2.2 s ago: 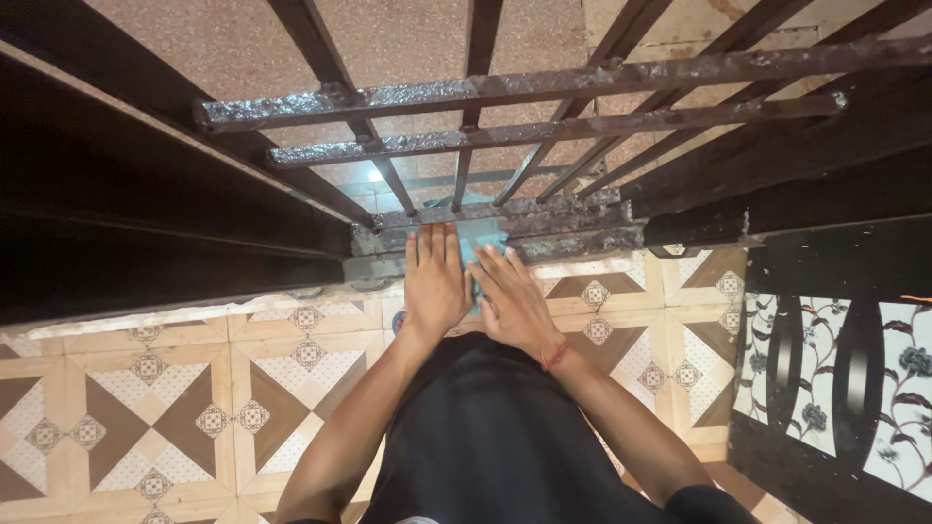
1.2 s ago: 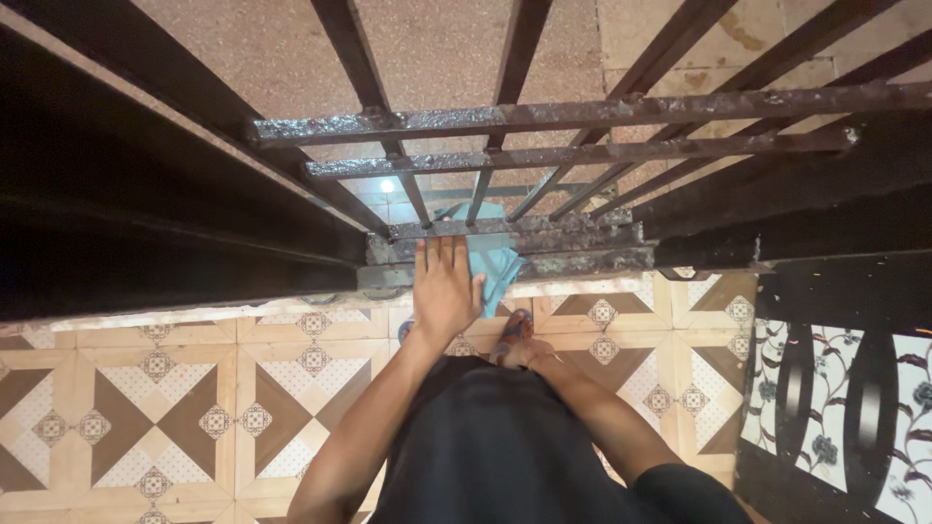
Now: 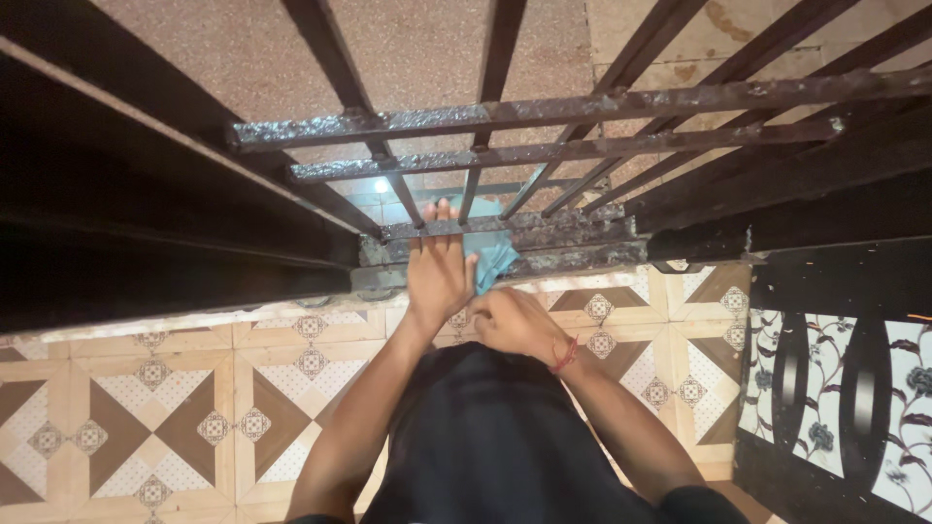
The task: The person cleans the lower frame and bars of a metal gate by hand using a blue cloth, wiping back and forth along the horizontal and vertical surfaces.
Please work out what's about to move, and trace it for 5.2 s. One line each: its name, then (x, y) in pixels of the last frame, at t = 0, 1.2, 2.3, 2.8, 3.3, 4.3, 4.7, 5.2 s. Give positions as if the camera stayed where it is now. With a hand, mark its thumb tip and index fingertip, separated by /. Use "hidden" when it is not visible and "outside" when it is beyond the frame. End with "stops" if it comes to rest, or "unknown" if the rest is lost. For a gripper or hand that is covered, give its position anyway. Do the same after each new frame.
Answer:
blue cloth: (482, 250) (464, 245) (484, 253) (496, 251) (483, 229) (446, 229) (447, 232) (451, 241)
left hand: (473, 259)/(452, 213) (446, 271)/(433, 232) (488, 261)/(457, 210) (495, 258)/(469, 208) (472, 249)/(459, 209) (433, 288)/(422, 261) (420, 269)/(379, 232) (411, 246)/(396, 215)
right hand: (477, 325)/(472, 320) (456, 296)/(437, 243) (494, 353)/(497, 337) (495, 341)/(516, 322) (484, 275)/(470, 237) (428, 268)/(422, 215) (424, 280)/(416, 235) (426, 292)/(414, 244)

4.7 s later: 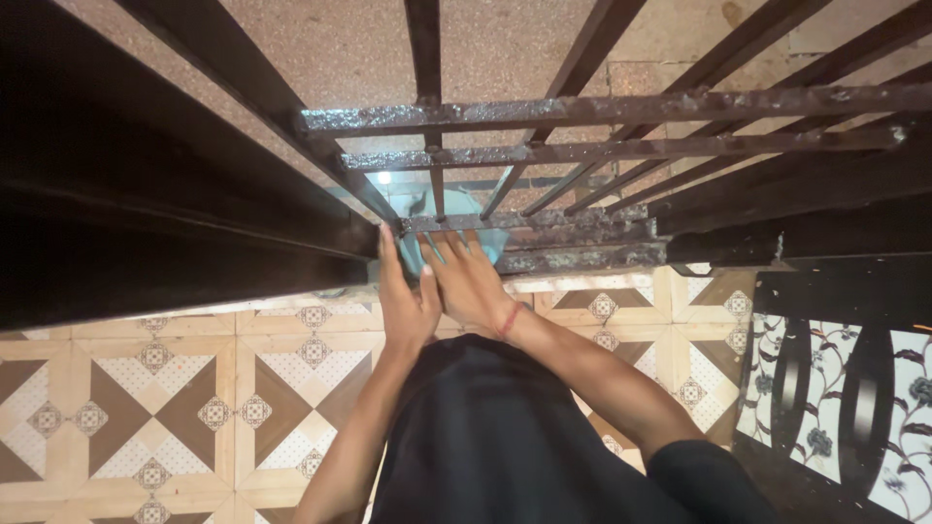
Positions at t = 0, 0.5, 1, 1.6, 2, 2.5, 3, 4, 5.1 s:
blue cloth: (451, 230) (456, 239) (456, 235) (445, 225) (454, 234) (478, 250) (530, 245) (594, 240) (582, 245)
left hand: (426, 267)/(383, 230) (417, 244)/(400, 213) (421, 249)/(404, 215) (426, 254)/(401, 213) (426, 255)/(397, 212) stops
right hand: (429, 278)/(420, 233) (431, 291)/(419, 242) (431, 280)/(421, 233) (416, 265)/(411, 215) (429, 275)/(421, 232) (446, 285)/(449, 236) (491, 260)/(509, 220) (558, 247)/(594, 225) (555, 255)/(577, 239)

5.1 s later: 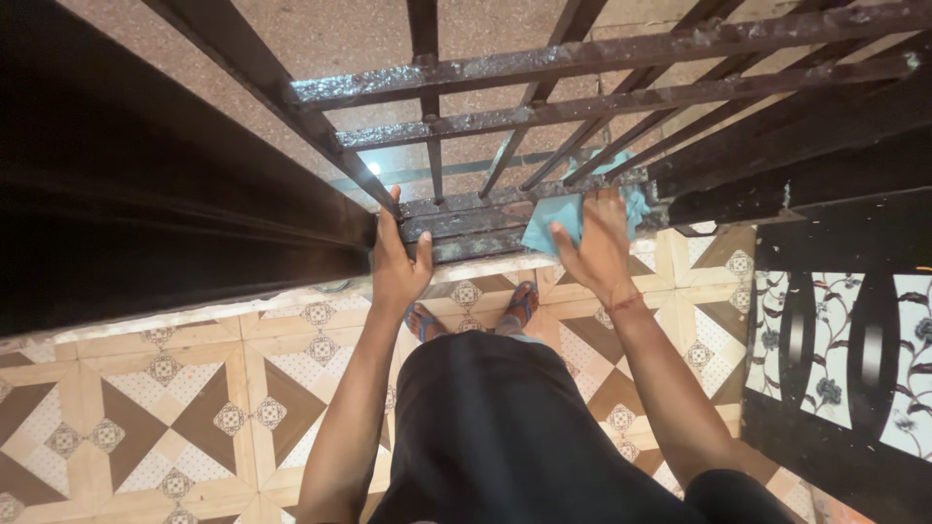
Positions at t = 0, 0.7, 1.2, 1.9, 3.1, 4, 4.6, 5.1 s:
blue cloth: (582, 213) (576, 216) (581, 218) (573, 230) (578, 224) (541, 220) (516, 223) (522, 214)
left hand: (423, 234)/(389, 190) (427, 237)/(395, 192) (428, 239)/(395, 192) (428, 238)/(395, 191) (427, 237)/(396, 191) (429, 238)/(391, 195) (438, 261)/(413, 233) (362, 253)/(424, 224)
right hand: (556, 224)/(577, 206) (549, 222)/(577, 193) (553, 223)/(589, 199) (556, 229)/(582, 202) (550, 224)/(586, 193) (510, 235)/(532, 195) (488, 245)/(499, 201) (492, 236)/(510, 194)

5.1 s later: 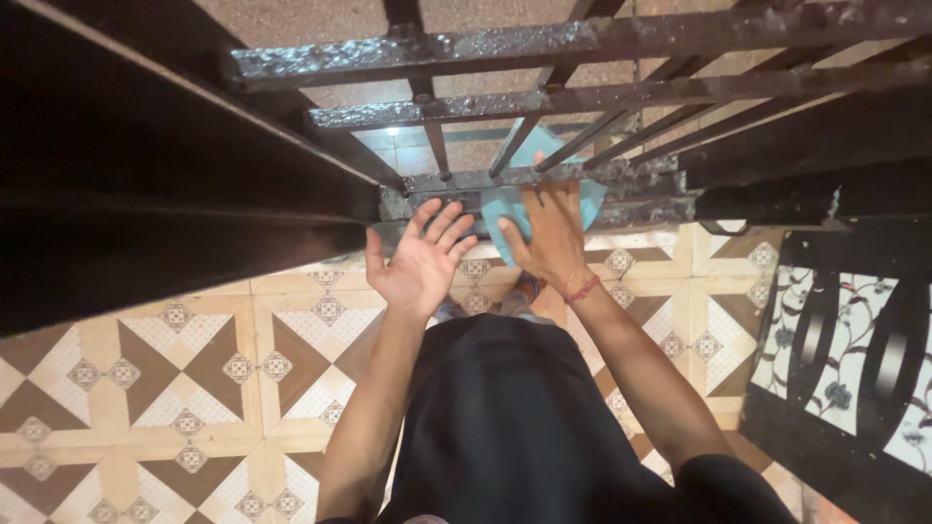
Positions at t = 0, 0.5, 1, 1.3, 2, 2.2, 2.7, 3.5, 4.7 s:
blue cloth: (539, 201) (532, 211) (550, 206) (507, 209) (491, 211) (488, 209) (481, 217) stops
left hand: (368, 229)/(434, 203) (364, 226)/(431, 200) (370, 225)/(420, 207) (374, 228)/(425, 206) (369, 237)/(422, 214) (368, 238)/(422, 219) (369, 240)/(422, 223) (377, 246)/(424, 229) (436, 241)/(428, 231)
right hand: (505, 221)/(528, 178) (495, 226)/(529, 187) (510, 216)/(536, 178) (474, 238)/(495, 187) (469, 240)/(474, 189) (469, 236)/(475, 186) (472, 234)/(466, 186) (478, 224)/(469, 196) (485, 236)/(483, 217)

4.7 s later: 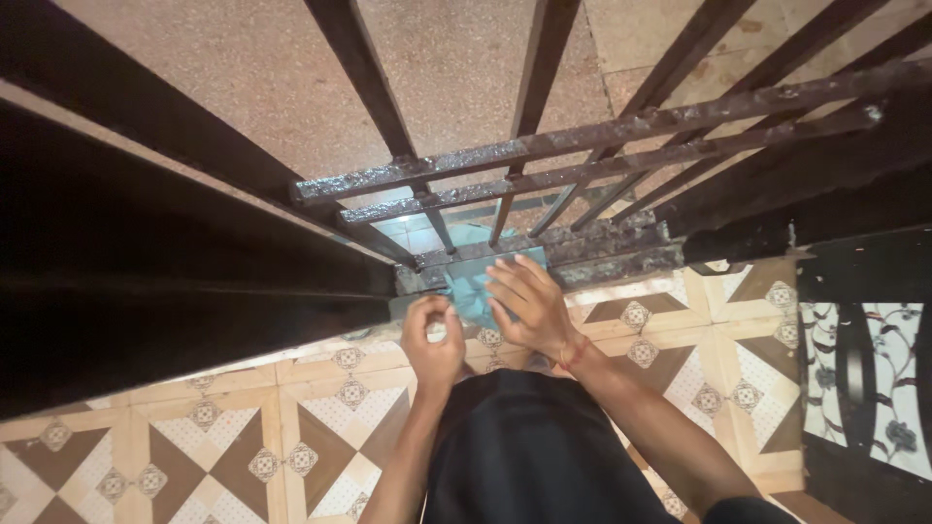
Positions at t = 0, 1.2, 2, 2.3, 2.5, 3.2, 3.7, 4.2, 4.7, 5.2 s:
blue cloth: (484, 278) (483, 258) (462, 258) (463, 257) (462, 257) (472, 267) (459, 269) (473, 269) (463, 260) (464, 260)
left hand: (447, 308)/(439, 300) (502, 307)/(461, 261) (487, 305)/(449, 267) (483, 305)/(446, 268) (481, 306)/(447, 270) (475, 308)/(442, 273) (478, 310)/(447, 273) (479, 312)/(448, 274) stops
right hand: (491, 298)/(487, 282) (480, 306)/(478, 256) (468, 305)/(451, 264) (450, 303)/(437, 265) (448, 304)/(435, 264) (457, 323)/(444, 271) (455, 319)/(440, 273) (459, 313)/(444, 272) (449, 305)/(437, 276) (449, 304)/(436, 271)

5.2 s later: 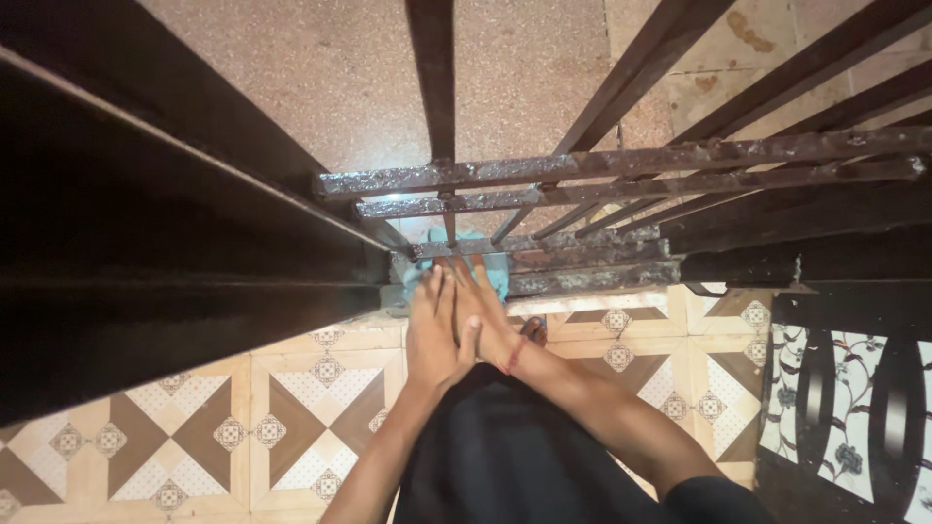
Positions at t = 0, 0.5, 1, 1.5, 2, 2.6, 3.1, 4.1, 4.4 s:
left hand: (475, 319)/(443, 277) (479, 320)/(451, 279) (473, 307)/(447, 270) (474, 307)/(447, 269) (461, 302)/(444, 276) (448, 306)/(426, 281) (446, 305)/(413, 274) (448, 307)/(427, 279) (449, 308)/(428, 279)
right hand: (437, 308)/(428, 274) (441, 303)/(435, 279) (441, 304)/(432, 274) (443, 319)/(433, 275) (436, 306)/(426, 274) (431, 303)/(428, 260) (430, 292)/(427, 249) (440, 308)/(432, 269) (447, 311)/(438, 284)

